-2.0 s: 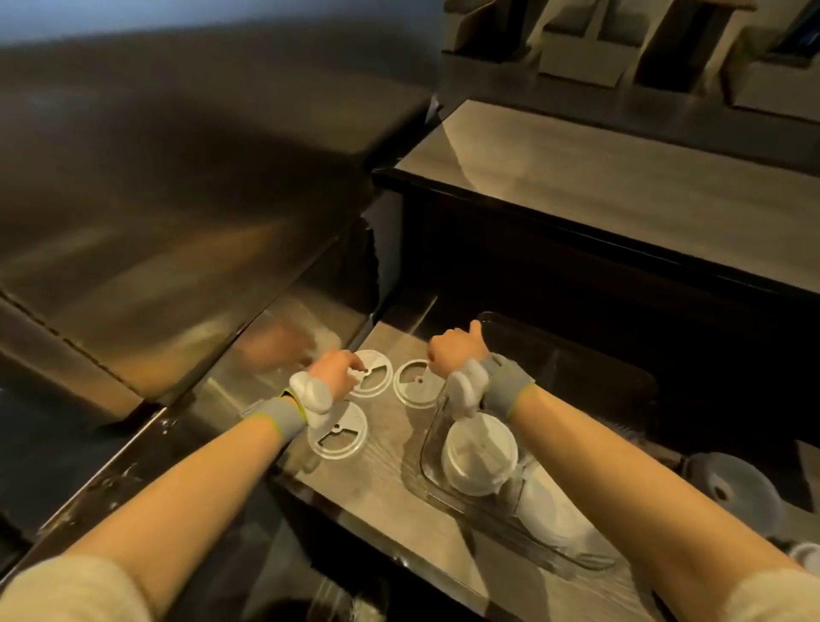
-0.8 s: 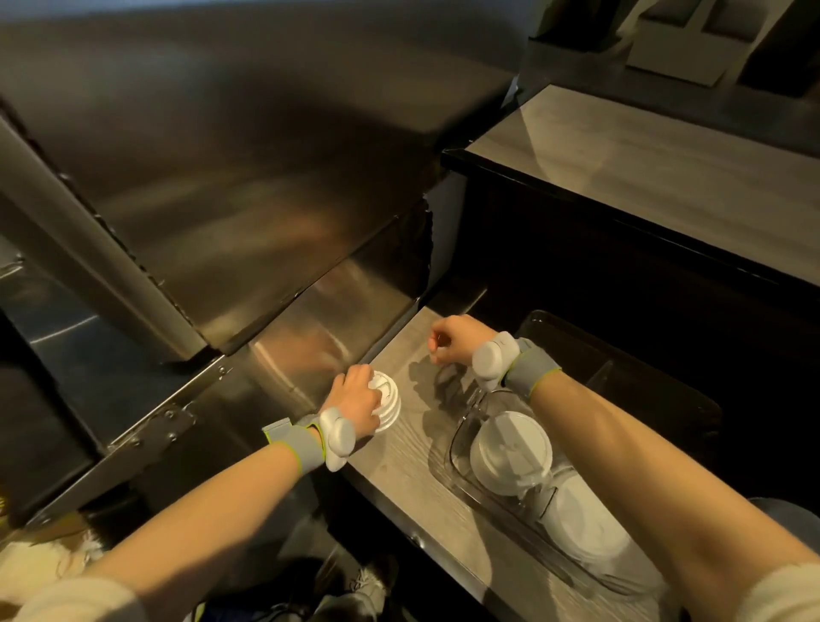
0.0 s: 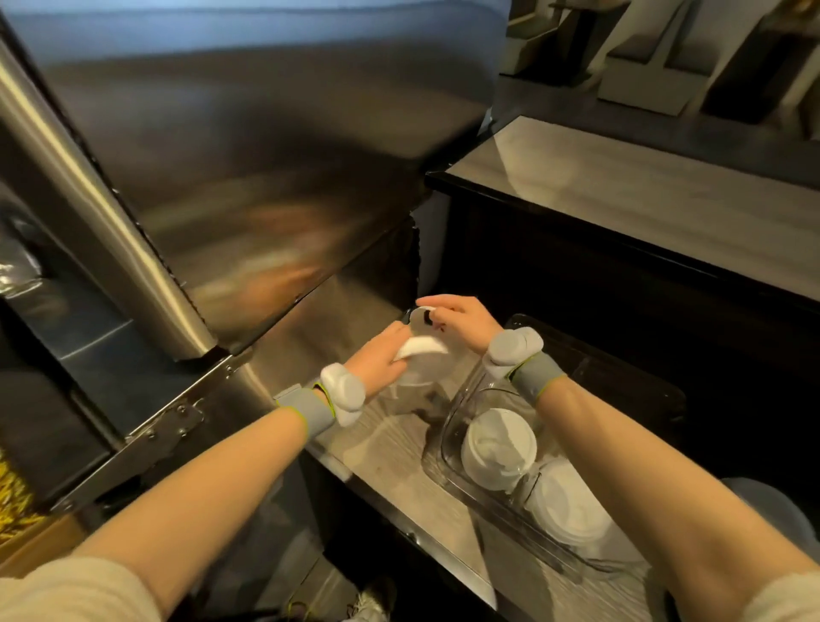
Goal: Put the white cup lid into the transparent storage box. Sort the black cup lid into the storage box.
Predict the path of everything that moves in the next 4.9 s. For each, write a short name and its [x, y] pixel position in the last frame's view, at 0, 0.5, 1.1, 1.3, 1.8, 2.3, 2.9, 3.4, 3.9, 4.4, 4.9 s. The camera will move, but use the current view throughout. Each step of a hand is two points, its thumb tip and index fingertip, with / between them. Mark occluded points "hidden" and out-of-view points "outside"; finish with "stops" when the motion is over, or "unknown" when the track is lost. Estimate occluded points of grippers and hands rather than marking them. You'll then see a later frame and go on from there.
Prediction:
white cup lid: [422, 349] [505, 336] [520, 402] [503, 423] [509, 422] [515, 431] stops
white cup lid: [424, 346] [505, 337] [521, 408] hidden hidden hidden hidden hidden hidden hidden hidden
white cup lid: [422, 355] [504, 335] [517, 409] hidden hidden hidden hidden hidden hidden hidden hidden
left hand: [405, 360]/[409, 351] [487, 307]/[474, 296] [497, 414]/[519, 363] [481, 434]/[501, 390] [485, 416]/[489, 402] [515, 392]/[506, 385] [787, 498]/[745, 479] outside outside outside outside
right hand: [429, 313]/[417, 302] [519, 297]/[495, 305] [534, 418]/[516, 366] [535, 451]/[491, 407] [509, 462]/[497, 431] [575, 405]/[573, 401] outside outside outside outside outside

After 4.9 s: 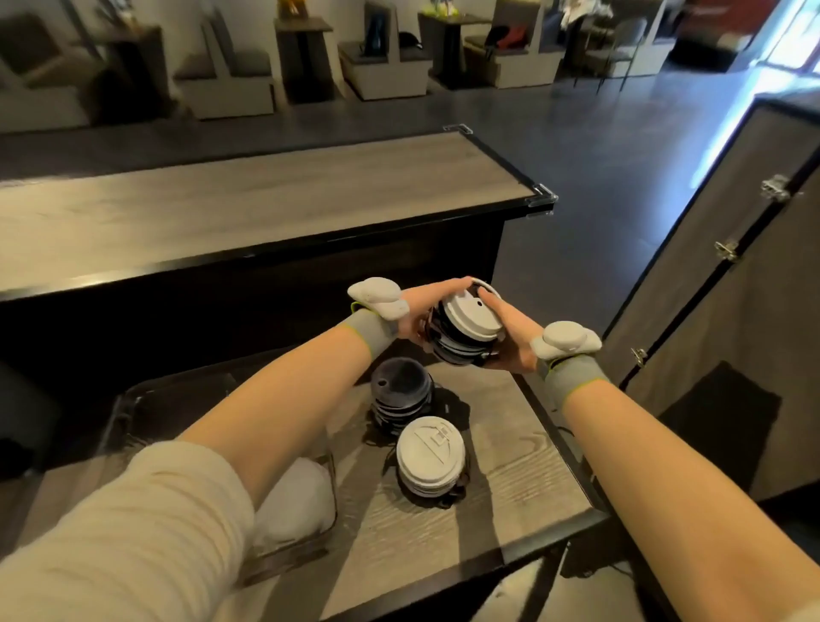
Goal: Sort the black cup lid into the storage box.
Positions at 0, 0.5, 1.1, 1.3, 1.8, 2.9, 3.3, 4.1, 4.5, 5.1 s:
white cup lid: [473, 312] [297, 328] [177, 359] [171, 371] [186, 506] [193, 505] stops
stack of mixed cup lids: [463, 327] [280, 355] [138, 407] [117, 406] [73, 406] [79, 406] [40, 390] [89, 401] [125, 395] [170, 401]
black cup lid: hidden hidden [162, 373] [136, 371] [94, 369] [161, 347] [197, 435] [221, 443] stops
translucent cup lid: hidden hidden hidden hidden hidden [101, 376] [68, 365] [115, 360] [196, 386] [297, 495]
black cup lid: hidden hidden hidden hidden hidden hidden hidden hidden [131, 371] [171, 379]
left hand: [471, 280]/[465, 308] [269, 320]/[289, 340] [131, 380]/[151, 390] [96, 385]/[122, 390] [41, 386]/[69, 393] [42, 391]/[68, 378] [16, 368]/[50, 363] [62, 375]/[93, 363] [95, 375]/[119, 365] [137, 384]/[167, 384]
right hand: [472, 289]/[459, 322] [301, 301]/[316, 326] [155, 365]/[185, 334] [148, 395]/[172, 336] [210, 533]/[158, 483] [145, 359]/[145, 327] [192, 459]/[185, 415] [77, 381]/[96, 335] [171, 400]/[172, 355] [245, 490]/[247, 451]

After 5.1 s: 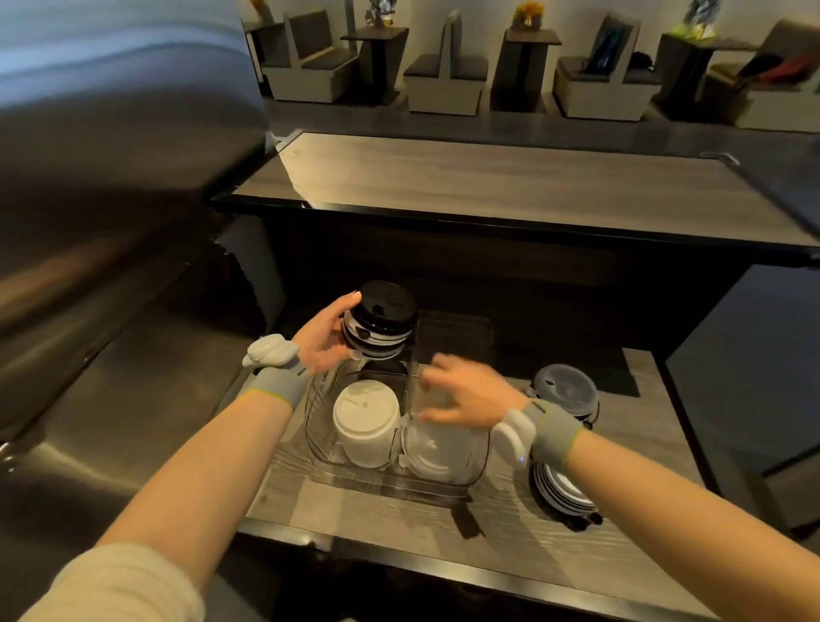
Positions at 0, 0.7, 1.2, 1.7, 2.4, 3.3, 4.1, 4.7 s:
stack of mixed cup lids: [381, 321] [350, 318] [336, 306] [302, 296] [326, 300] [372, 311] [381, 323] [362, 321]
black cup lid: [384, 304] [381, 285] [350, 285] [373, 340] [380, 367] stops
translucent cup lid: hidden [351, 306] [331, 300] [303, 288] [331, 284] [426, 347] [434, 438] [434, 438]
left hand: [362, 298]/[376, 308] [337, 300]/[348, 286] [326, 278]/[341, 269] [291, 283]/[299, 268] [313, 267]/[334, 275] [363, 292]/[370, 282] [374, 301]/[383, 292] [356, 296]/[368, 284]
right hand: [416, 414]/[422, 385] [387, 282]/[382, 271] [345, 280]/[348, 263] [369, 342]/[373, 320] [316, 295]/[336, 261] [419, 367]/[420, 328] [405, 382]/[416, 355] [370, 305]/[376, 286]

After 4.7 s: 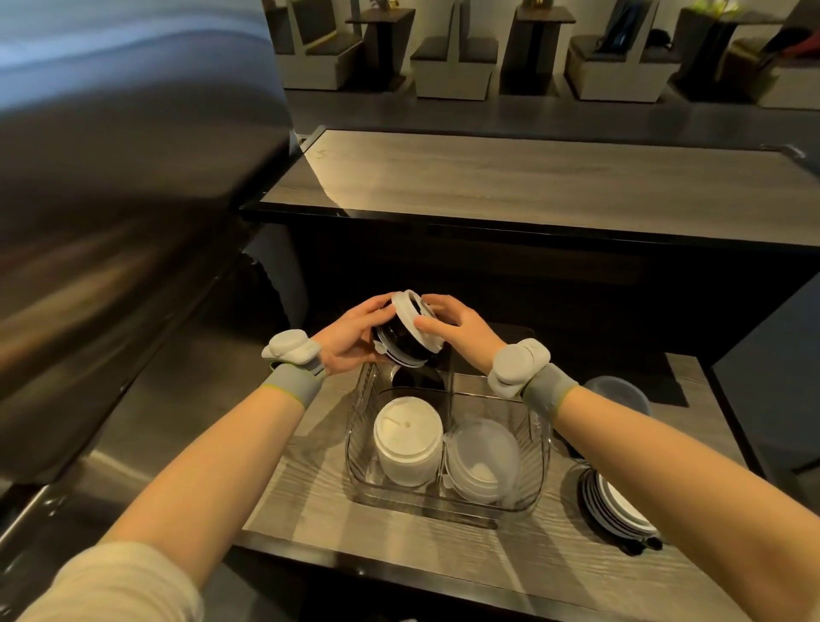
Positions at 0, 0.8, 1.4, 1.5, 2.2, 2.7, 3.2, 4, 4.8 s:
stack of mixed cup lids: [404, 337] [371, 318] [398, 328] [400, 322] [356, 298] [371, 309] hidden hidden hidden
white cup lid: [418, 319] [406, 421] stops
black cup lid: hidden [373, 312] [402, 317] [408, 315] [411, 349] [414, 378] [414, 378] [414, 378] hidden
translucent cup lid: hidden hidden hidden hidden [357, 293] [371, 305] [436, 329] [486, 454] [486, 454]
black cup lid: hidden hidden hidden hidden hidden hidden [398, 319] [424, 337] [408, 362]
left hand: [397, 311]/[408, 297] [356, 306]/[366, 287] [387, 304]/[401, 284] [391, 296]/[401, 279] [333, 288]/[343, 269] [353, 290]/[363, 272] [387, 304]/[396, 290] [399, 322]/[408, 304] [361, 302]/[362, 291]
right hand: [415, 321]/[416, 299] [401, 444]/[389, 399] [390, 335]/[401, 289] [398, 320]/[404, 288] [407, 369]/[406, 330] [388, 307]/[395, 289] [422, 342]/[437, 295] [440, 376]/[444, 332] [412, 385]/[416, 340]

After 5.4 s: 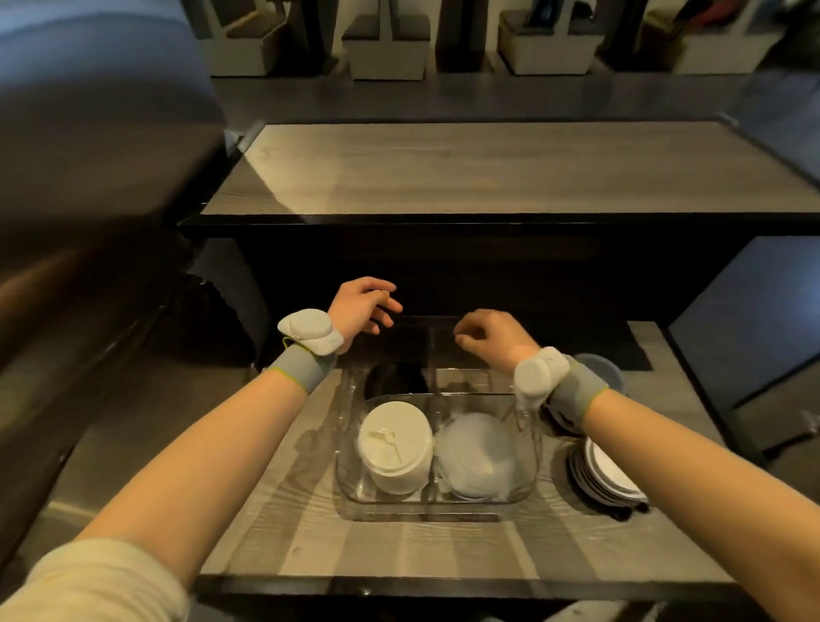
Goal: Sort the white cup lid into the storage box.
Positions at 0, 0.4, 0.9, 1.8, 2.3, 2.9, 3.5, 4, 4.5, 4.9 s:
stack of black and white cup lids: [607, 475] [607, 475] [607, 475] [637, 426] [505, 323] [443, 330] [440, 328] [402, 307] [385, 305] [387, 318]
white cup lid: [616, 468] [616, 468] [616, 468] [649, 408] [517, 301] [458, 297] [451, 291] [472, 287] [462, 394] [462, 394]
black cup lid: hidden hidden hidden hidden hidden hidden hidden [406, 289] [388, 288] [394, 297]
left hand: [381, 294]/[393, 288] [587, 353]/[591, 362] [599, 420]/[574, 444] [609, 380]/[646, 418] [483, 296]/[526, 313] [420, 300]/[453, 307] [421, 288]/[449, 300] [383, 279]/[408, 284] [364, 272]/[386, 279] [369, 285]/[391, 292]
right hand: [456, 336]/[453, 331] [648, 350]/[650, 361] [651, 411]/[621, 448] [663, 398]/[622, 408] [524, 284]/[506, 287] [436, 316]/[443, 275] [432, 309]/[444, 258] [461, 300]/[462, 262] [447, 357]/[457, 351] [382, 309]/[391, 264]

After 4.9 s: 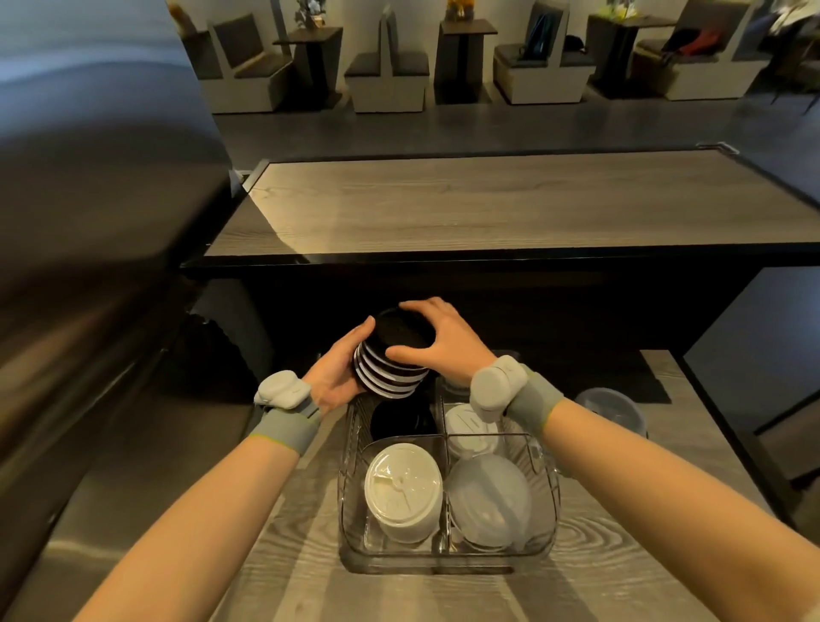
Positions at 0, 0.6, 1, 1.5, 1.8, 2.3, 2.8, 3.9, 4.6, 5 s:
stack of black and white cup lids: [392, 355] [343, 365] [319, 356] [346, 370] [357, 378] [370, 370] [379, 377] [326, 371] [378, 372] [374, 360]
black cup lid: [400, 335] [408, 339] [388, 414] [399, 422] [399, 422] [399, 422] [399, 422] hidden hidden hidden
white cup lid: hidden [337, 353] [305, 344] [341, 356] [363, 355] [473, 406] [470, 443] [470, 443] [470, 443] hidden
black cup lid: hidden hidden hidden hidden [362, 363] [375, 352] [390, 357] [400, 415] stops
white cup lid: hidden hidden hidden hidden hidden hidden hidden [329, 356] [409, 341] [469, 399]
left hand: [373, 322]/[396, 328] [315, 353]/[341, 342] [293, 343]/[324, 333] [324, 339]/[350, 340] [340, 349]/[360, 341] [353, 344]/[374, 351] [364, 347]/[380, 346] [317, 353]/[329, 334] [368, 356]/[382, 331] [363, 342]/[373, 322]
right hand: [387, 348]/[396, 301] [412, 333]/[404, 314] [389, 426]/[388, 391] [336, 364]/[350, 317] [370, 341]/[373, 317] [467, 411]/[472, 375] [382, 375]/[385, 332] [379, 381]/[391, 361] [412, 338]/[408, 326] [463, 402]/[469, 379]

